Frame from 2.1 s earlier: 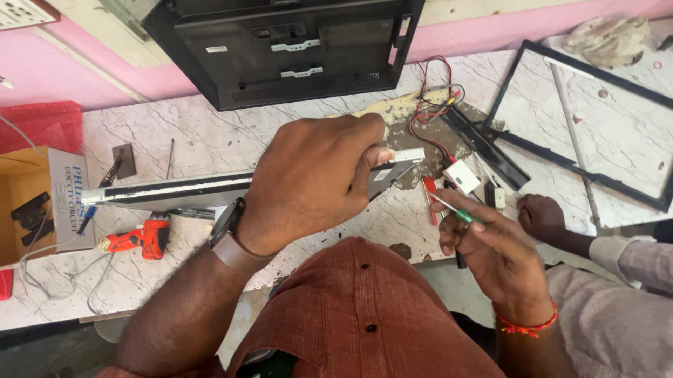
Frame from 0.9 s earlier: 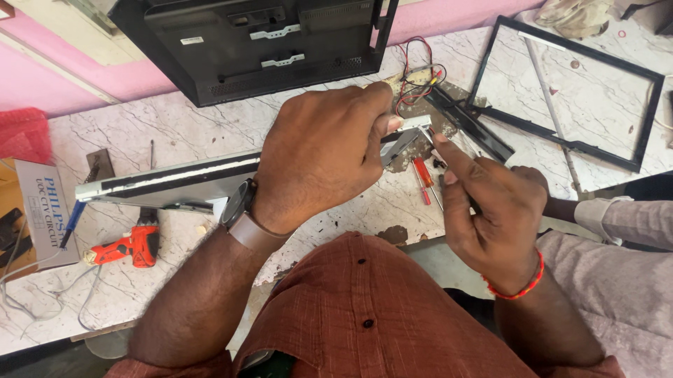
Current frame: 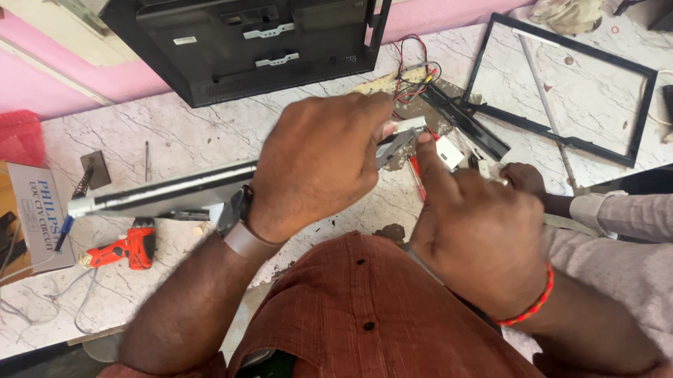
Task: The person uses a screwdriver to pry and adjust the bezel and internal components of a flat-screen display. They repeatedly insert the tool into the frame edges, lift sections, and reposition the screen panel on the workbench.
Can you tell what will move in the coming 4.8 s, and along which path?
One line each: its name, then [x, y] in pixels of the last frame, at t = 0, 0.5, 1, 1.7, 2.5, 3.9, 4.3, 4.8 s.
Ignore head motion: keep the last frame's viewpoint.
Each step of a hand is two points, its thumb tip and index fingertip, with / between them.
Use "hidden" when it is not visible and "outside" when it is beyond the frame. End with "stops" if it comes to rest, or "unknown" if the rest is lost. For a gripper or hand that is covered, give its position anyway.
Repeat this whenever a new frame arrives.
flat-screen LCD panel with metal bezel: [242, 183] [239, 191] [230, 190] [350, 180] [355, 173] [357, 181] [358, 185] [351, 184]
small green-handled screwdriver: [417, 133] [438, 139] [458, 145] [415, 187] [416, 210] [399, 195] [397, 183] [401, 194]
left hand: [370, 128]/[383, 104] [366, 144]/[380, 115] [355, 144]/[355, 142] [366, 139]/[360, 143] [369, 137]/[367, 139] [364, 148]/[355, 159] [363, 151]/[354, 163] [355, 156]/[343, 167]
right hand: [440, 202]/[422, 141] [472, 186]/[422, 139] [459, 161]/[426, 138] [419, 198]/[401, 166] [397, 185]/[397, 151] [393, 205]/[385, 174] [404, 187]/[378, 172] [397, 200]/[379, 180]

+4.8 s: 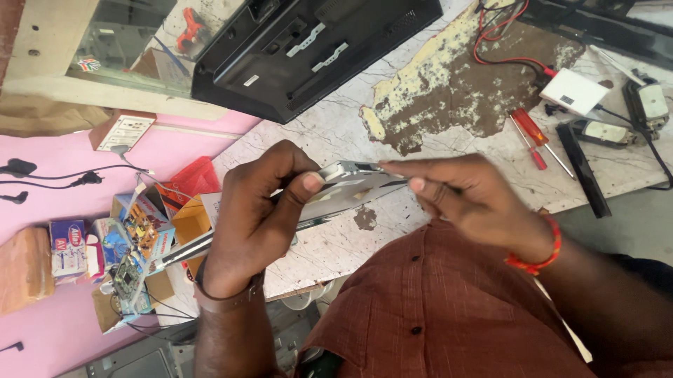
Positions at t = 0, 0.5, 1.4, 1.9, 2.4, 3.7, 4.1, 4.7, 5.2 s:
small green-handled screwdriver: [412, 181] [433, 200] [431, 205] [428, 210] [405, 178] [413, 190] [398, 197] [405, 176] [419, 188]
left hand: [315, 173]/[309, 187] [313, 168]/[310, 180] [318, 166]/[306, 184] [317, 170]/[304, 189] [314, 174]/[305, 192] [308, 167]/[297, 188] [308, 170]/[296, 190] [303, 169]/[295, 192] [300, 167]/[292, 188]
right hand: [409, 189]/[380, 173] [402, 192]/[379, 170] [400, 192]/[379, 168] [399, 204]/[377, 175] [412, 186]/[381, 178] [412, 199]/[394, 175] [396, 204]/[386, 178] [419, 183]/[392, 180] [420, 196]/[399, 179]

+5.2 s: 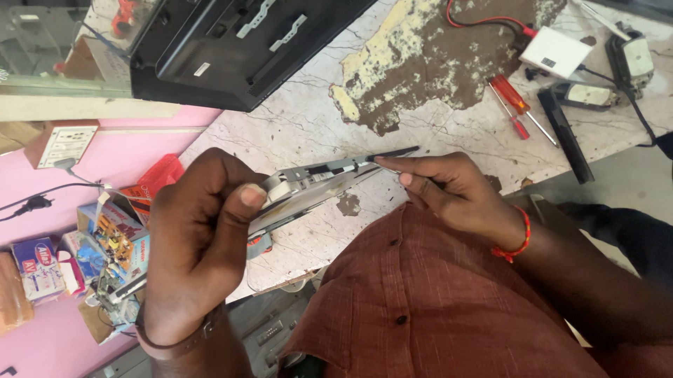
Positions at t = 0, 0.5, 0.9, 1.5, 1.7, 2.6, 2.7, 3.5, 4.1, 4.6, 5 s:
flat-screen LCD panel with metal bezel: [297, 200] [295, 199] [296, 199] [292, 202] [291, 201] [290, 193] [290, 193] [296, 188] [299, 184] stops
small green-handled screwdriver: [402, 173] [420, 184] [389, 182] [399, 169] [427, 157] [403, 169] [402, 169] [399, 157] [405, 163] [400, 167] [400, 154]
left hand: [260, 177]/[255, 200] [262, 181]/[257, 203] [258, 176]/[254, 201] [266, 184]/[260, 203] [263, 185]/[262, 200] [242, 170]/[252, 187] [244, 165]/[253, 184] [248, 157]/[248, 183] [234, 148]/[238, 178] [236, 151]/[239, 178] [232, 143]/[235, 168]
right hand: [403, 181]/[379, 165] [400, 182]/[376, 163] [386, 188]/[368, 160] [411, 185]/[383, 168] [424, 171]/[398, 160] [401, 176]/[384, 159] [401, 178]/[384, 160] [407, 162]/[387, 156] [405, 170]/[391, 155] [397, 174]/[388, 153] [414, 155]/[395, 152]

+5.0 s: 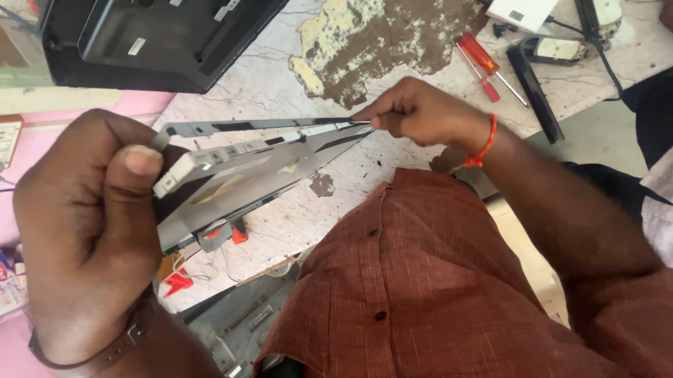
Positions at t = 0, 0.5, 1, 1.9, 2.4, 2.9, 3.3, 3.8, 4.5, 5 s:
flat-screen LCD panel with metal bezel: [247, 174] [242, 166] [242, 161] [238, 163] [234, 166] [234, 166] [238, 165] [238, 166] [240, 173] [244, 166]
small green-handled screwdriver: [368, 123] [382, 128] [380, 130] [379, 131] [371, 129] [386, 124] [390, 131] [389, 133] [382, 133] [389, 126]
left hand: [144, 135]/[158, 165] [121, 129]/[149, 157] [125, 124]/[152, 156] [124, 130]/[149, 154] [123, 128]/[154, 156] [105, 134]/[134, 156] [95, 154]/[113, 170] [93, 155]/[122, 173] [97, 159]/[124, 174] [103, 155]/[128, 170]
right hand: [382, 122]/[362, 120] [384, 138]/[370, 123] [379, 135]/[365, 120] [379, 138]/[366, 123] [371, 134]/[356, 121] [384, 133]/[367, 121] [388, 134]/[374, 124] [386, 138]/[373, 126] [379, 136]/[368, 122] [392, 131]/[378, 123]

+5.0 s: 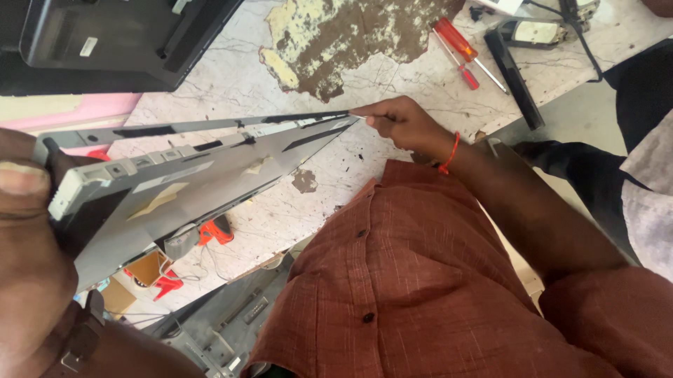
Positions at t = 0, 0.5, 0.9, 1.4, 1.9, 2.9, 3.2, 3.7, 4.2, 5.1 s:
flat-screen LCD panel with metal bezel: [205, 176] [201, 175] [197, 178] [195, 180] [179, 204] [160, 235] [207, 222] [240, 200] [244, 200] [222, 230]
small green-handled screwdriver: [364, 117] [367, 118] [361, 122] [357, 115] [381, 96] [403, 19] [385, 33] [356, 74] [354, 68] [356, 137]
left hand: [33, 182]/[69, 195] [35, 183]/[69, 196] [39, 185]/[73, 198] [32, 186]/[65, 199] [36, 200]/[71, 213] [52, 321]/[15, 321] [120, 304]/[104, 311] [177, 254]/[165, 253] [190, 258]/[178, 248] [273, 154]/[270, 158]
right hand: [367, 122]/[352, 114] [367, 124]/[355, 114] [360, 125]/[349, 109] [359, 121]/[347, 114] [361, 123]/[378, 109] [377, 58]/[401, 39] [373, 65]/[392, 51] [353, 92]/[362, 86] [348, 81]/[354, 72] [327, 143]/[337, 134]

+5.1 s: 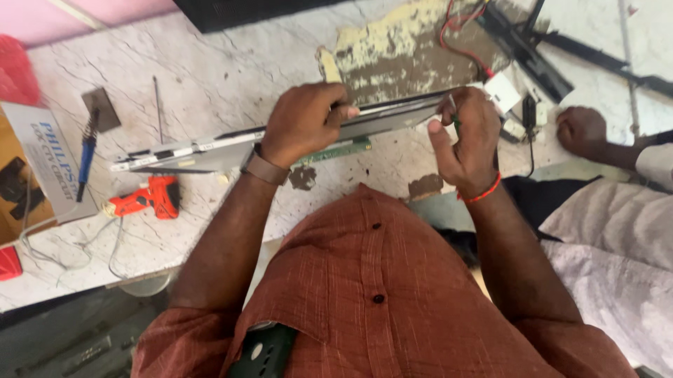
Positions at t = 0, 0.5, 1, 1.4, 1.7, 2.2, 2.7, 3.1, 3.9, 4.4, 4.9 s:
flat-screen LCD panel with metal bezel: [265, 142] [259, 141] [260, 140] [263, 139] [264, 137] [266, 139] [293, 133] [295, 131] [291, 132] [297, 133] [297, 131]
small green-handled screwdriver: [456, 119] [414, 133] [435, 144] [431, 143] [422, 149] [421, 151] [420, 152] [449, 147] [441, 150] hidden hidden
left hand: [354, 109]/[341, 112] [347, 105]/[331, 110] [342, 104]/[330, 110] [344, 106]/[329, 112] [344, 105]/[329, 112] [360, 111]/[338, 113] [380, 99]/[369, 106] [376, 100]/[373, 96] [376, 98]/[364, 105] [380, 107]/[364, 112] [391, 100]/[381, 105]
right hand: [430, 114]/[442, 111] [403, 127]/[404, 112] [422, 127]/[422, 111] [418, 126]/[416, 107] [423, 140]/[415, 109] [421, 135]/[411, 102] [416, 141]/[410, 108] [443, 125]/[443, 102] [437, 132]/[437, 104] [446, 134]/[434, 107] [441, 126]/[423, 103]

